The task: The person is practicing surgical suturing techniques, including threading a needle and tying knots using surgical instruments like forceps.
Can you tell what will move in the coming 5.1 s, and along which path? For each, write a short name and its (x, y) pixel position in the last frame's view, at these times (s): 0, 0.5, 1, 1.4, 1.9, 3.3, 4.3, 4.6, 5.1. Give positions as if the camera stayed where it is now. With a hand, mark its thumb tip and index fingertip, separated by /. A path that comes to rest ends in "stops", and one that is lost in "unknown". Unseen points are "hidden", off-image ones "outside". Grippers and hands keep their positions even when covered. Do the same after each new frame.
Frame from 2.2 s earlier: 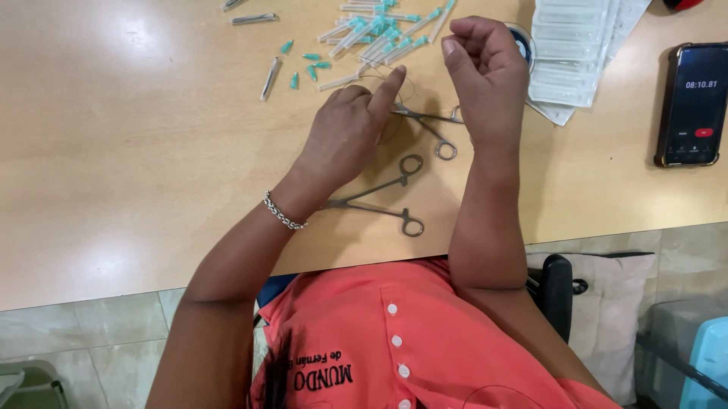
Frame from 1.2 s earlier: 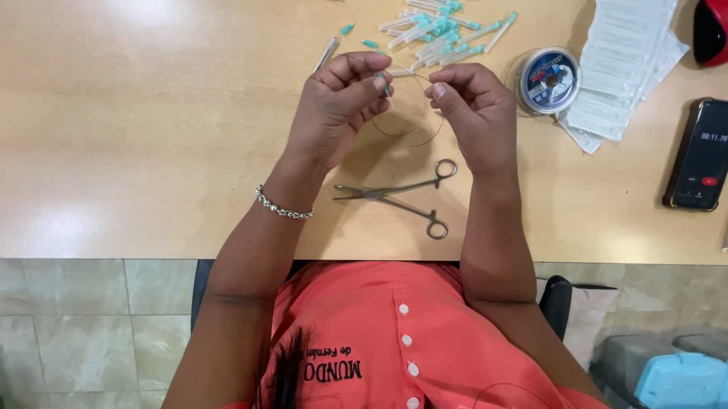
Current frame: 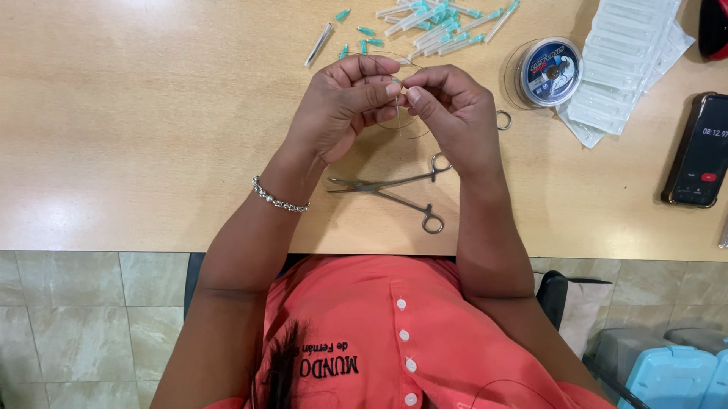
thin dark suture thread: (407, 111) (415, 115) (412, 102) (409, 98) (412, 93) (416, 97) (400, 97) stops
thin steel needle: (398, 116) (402, 128) (405, 136) (403, 136) (402, 140) (403, 133) (391, 78) (393, 57) (393, 53)
teal plastic needle hub: (396, 83) (405, 97) (415, 106) (413, 105) (414, 109) (412, 106) (367, 63) (368, 53) (365, 48)
left hand: (396, 89)/(394, 69) (403, 103)/(395, 75) (412, 114)/(402, 81) (410, 109)/(401, 78) (412, 116)/(403, 83) (410, 112)/(401, 83) (366, 64)/(361, 41) (361, 57)/(355, 36) (362, 55)/(356, 38)
right hand: (408, 94)/(409, 83) (424, 84)/(416, 78) (422, 86)/(424, 94) (414, 91)/(419, 99) (416, 100)/(412, 98) (414, 92)/(408, 93) (427, 193)/(418, 146) (437, 223)/(434, 185) (451, 216)/(442, 198)

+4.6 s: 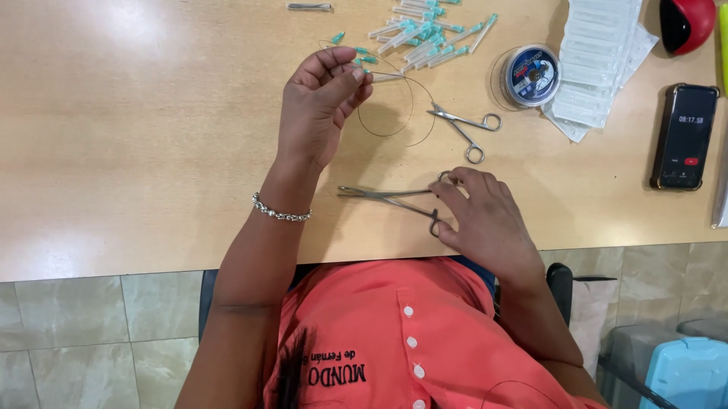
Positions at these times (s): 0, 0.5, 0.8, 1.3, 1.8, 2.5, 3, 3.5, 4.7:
curved steel forceps: (392, 198) (397, 200) (451, 184) (378, 122) (374, 113) stops
thin steel needle: (388, 74) (388, 70) (391, 66) (377, 52) (379, 53) stops
teal plastic needle hub: (365, 72) (363, 67) (367, 64) (355, 58) (355, 60) (359, 61) stops
left hand: (360, 75)/(353, 58) (360, 74)/(354, 59) (361, 71)/(356, 58) (347, 64)/(339, 50) (350, 63)/(342, 52) (354, 66)/(347, 55) (356, 63)/(360, 62) stops
right hand: (440, 225)/(435, 189) (453, 218)/(443, 200) (416, 234)/(438, 205) (366, 199)/(380, 184) (362, 190)/(379, 179) (361, 178)/(386, 179) (361, 177)/(389, 177) (363, 179)/(391, 176) (371, 180)/(389, 180)

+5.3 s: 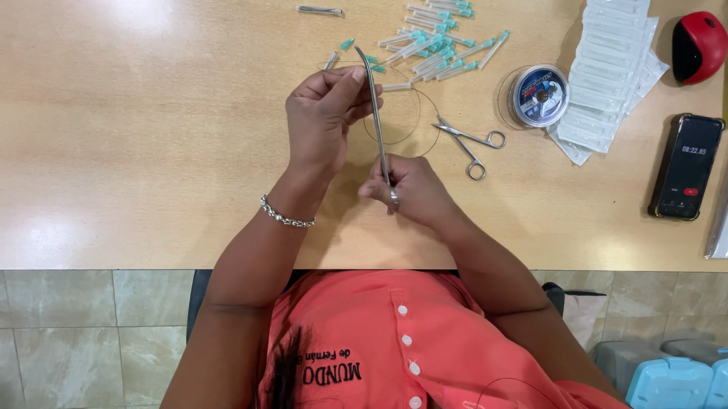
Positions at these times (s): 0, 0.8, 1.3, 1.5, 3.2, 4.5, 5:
curved steel forceps: (379, 125) (411, 148) (378, 184) (378, 185) stops
thin dark suture thread: (402, 119) (398, 123) (400, 125) (401, 130) (528, 136) (512, 141) (515, 144)
thin steel needle: (390, 62) (364, 38) (376, 56) (392, 79) hidden (392, 96) (406, 114)
teal plastic needle hub: (366, 70) (343, 52) (357, 67) (378, 86) hidden hidden (366, 93)
left hand: (361, 73)/(363, 83) (339, 59)/(349, 57) (353, 69)/(365, 61) (373, 87)/(385, 82) (215, 18)/(203, 0) (379, 96)/(380, 70) (401, 121)/(392, 87)
right hand: (359, 186)/(380, 189) (381, 226)/(406, 195) (410, 227)/(416, 181) (410, 224)/(414, 186) outside (417, 108)/(417, 112) (427, 96)/(418, 86)

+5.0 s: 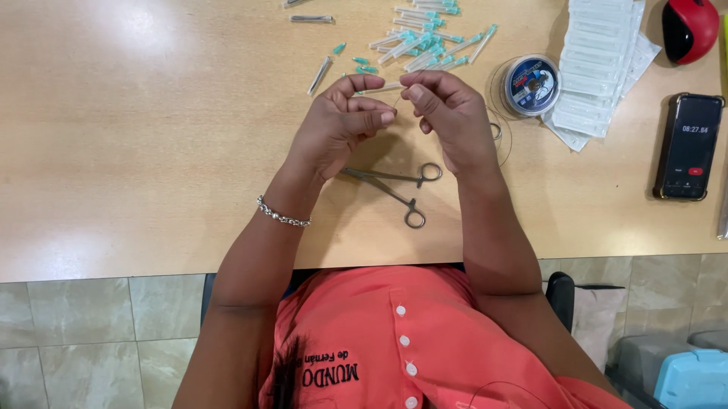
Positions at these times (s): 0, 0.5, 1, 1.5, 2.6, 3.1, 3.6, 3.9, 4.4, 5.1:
thin dark suture thread: (503, 131) (500, 131) (498, 131) (498, 130) (499, 130) (499, 131) (498, 131) (497, 131) (497, 131) (475, 116)
left hand: (390, 116)/(380, 84) (394, 120)/(388, 91) (392, 126)/(388, 93) (392, 123)/(387, 94) (393, 124)/(386, 94) (392, 120)/(392, 124) (390, 125)/(389, 122) (390, 125)/(386, 126) (391, 125)/(388, 127) (381, 117)/(382, 111)
right hand: (413, 90)/(405, 81) (410, 94)/(411, 96) (402, 99)/(404, 102) (398, 105)/(401, 106) (397, 110)/(396, 109) (401, 107)/(400, 107) (406, 101)/(396, 102) (405, 99)/(404, 107) (405, 99)/(404, 107) (401, 155)/(404, 133)

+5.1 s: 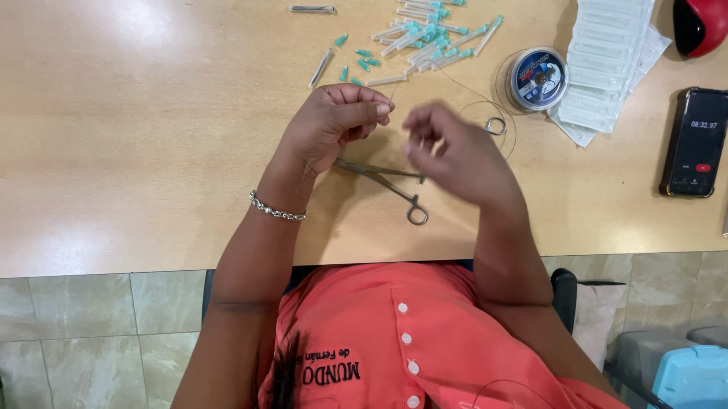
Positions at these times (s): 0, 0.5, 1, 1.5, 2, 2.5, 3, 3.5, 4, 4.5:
curved steel forceps: (382, 177) (382, 178) (401, 179) (419, 153) (416, 140) (413, 147) stops
thin steel needle: (391, 100) (382, 89) (379, 83) (406, 100) (415, 111) (412, 114) stops
left hand: (387, 112)/(388, 106) (379, 101)/(379, 97) (374, 92)/(375, 87) (403, 110)/(401, 100) (407, 120)/(409, 113) (405, 123)/(408, 114) (400, 124)/(406, 114) stops
right hand: (407, 151)/(410, 129) (423, 217)/(420, 174) (439, 216)/(442, 193) (432, 232)/(383, 208) (455, 211)/(388, 196) (457, 218)/(396, 205) (455, 215)/(402, 208) (455, 216)/(402, 208) (462, 219)/(403, 210) (452, 217)/(404, 211)

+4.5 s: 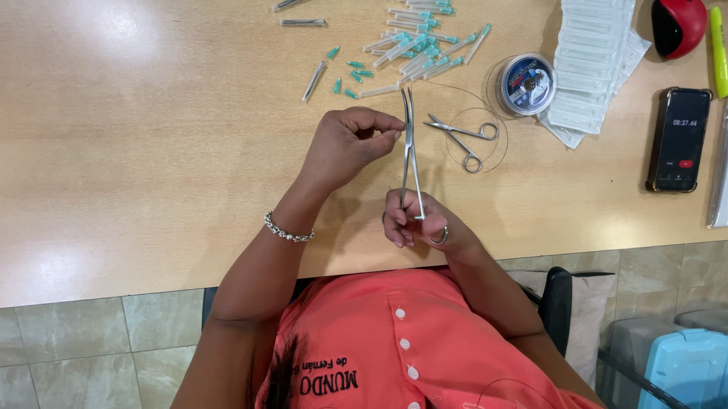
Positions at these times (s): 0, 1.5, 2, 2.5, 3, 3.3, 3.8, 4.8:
thin steel needle: (404, 127) (399, 113) (399, 112) (405, 125) (400, 127) stops
left hand: (394, 139)/(400, 128) (391, 123)/(393, 115) (393, 118)/(394, 110) (398, 130)/(402, 125) (393, 132)/(398, 125) stops
right hand: (450, 227)/(401, 221) (450, 225)/(388, 220) (457, 211)/(389, 217) (469, 207)/(396, 220) (466, 203)/(404, 221) (462, 205)/(407, 222) (462, 205)/(404, 222) (454, 205)/(406, 223)

